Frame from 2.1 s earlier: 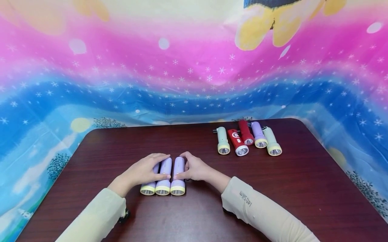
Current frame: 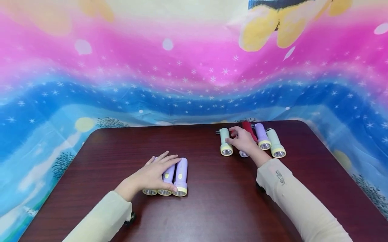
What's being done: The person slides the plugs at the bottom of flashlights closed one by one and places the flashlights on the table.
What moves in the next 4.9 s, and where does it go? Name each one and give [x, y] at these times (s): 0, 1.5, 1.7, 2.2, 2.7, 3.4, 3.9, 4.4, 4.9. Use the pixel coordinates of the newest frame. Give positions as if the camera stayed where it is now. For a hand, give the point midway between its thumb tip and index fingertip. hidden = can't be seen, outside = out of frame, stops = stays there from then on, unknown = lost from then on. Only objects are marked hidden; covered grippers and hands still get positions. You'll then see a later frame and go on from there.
pale green flashlight with yellow rim: [226, 141] [223, 142] [223, 142] [222, 141] [223, 140] [225, 141] [229, 146] [234, 149] [231, 155]
right hand: [230, 134] [222, 136] [223, 136] [223, 135] [224, 134] [227, 135] [229, 139] [235, 142] [232, 147]

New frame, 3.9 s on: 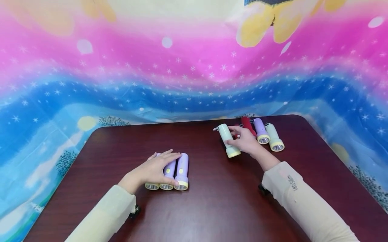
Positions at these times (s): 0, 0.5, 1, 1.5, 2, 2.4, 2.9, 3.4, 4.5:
pale green flashlight with yellow rim: [228, 141] [233, 143] [231, 149] [226, 154] [224, 157] [225, 158] [221, 161] [218, 162] [212, 160]
right hand: [229, 135] [235, 137] [231, 142] [227, 147] [225, 151] [224, 151] [220, 154] [217, 154] [212, 153]

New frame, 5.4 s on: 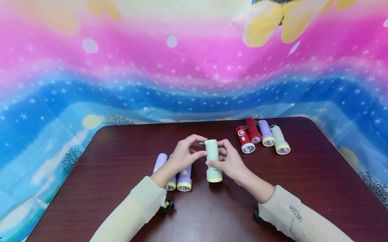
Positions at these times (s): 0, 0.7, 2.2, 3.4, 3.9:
pale green flashlight with yellow rim: [213, 161] [211, 160] [209, 162] [207, 166] [207, 167]
left hand: [209, 147] [208, 146] [206, 150] [205, 153] [204, 154]
right hand: [213, 154] [210, 154] [207, 157] [205, 160] [205, 161]

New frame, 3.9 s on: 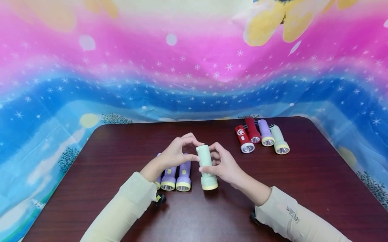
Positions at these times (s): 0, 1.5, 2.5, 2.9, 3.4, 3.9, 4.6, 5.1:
pale green flashlight with yellow rim: [206, 167] [209, 165] [207, 163] [207, 164] [206, 168] [204, 170] [202, 173] [201, 174]
left hand: [204, 154] [197, 153] [186, 166] [188, 168] unknown
right hand: [204, 161] [209, 155] [205, 153] [204, 154] [201, 159] [198, 162] [196, 164] [199, 166]

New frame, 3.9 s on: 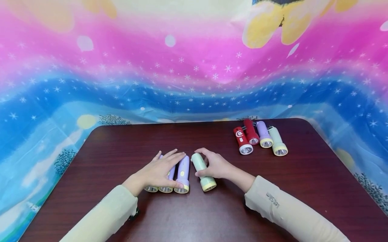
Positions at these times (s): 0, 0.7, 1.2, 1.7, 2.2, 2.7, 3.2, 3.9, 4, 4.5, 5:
red flashlight with white emblem: [243, 141] [243, 141] [243, 141] [243, 141] [243, 141] [243, 141] [243, 141] [240, 140] [240, 140] [236, 142] [234, 145]
right hand: [197, 163] [194, 165] [197, 168] [197, 166] [205, 162] [231, 151] [248, 140] [245, 136] [243, 136] [238, 137] [235, 140]

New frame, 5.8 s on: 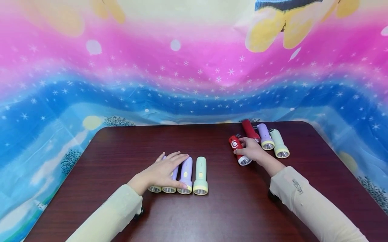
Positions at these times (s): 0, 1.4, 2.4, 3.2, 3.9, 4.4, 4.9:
red flashlight with white emblem: [239, 150] [235, 151] [227, 158] [224, 158] [218, 158] [216, 160] [215, 161]
right hand: [239, 146] [235, 146] [227, 152] [225, 151] [220, 152] [217, 154] [216, 155]

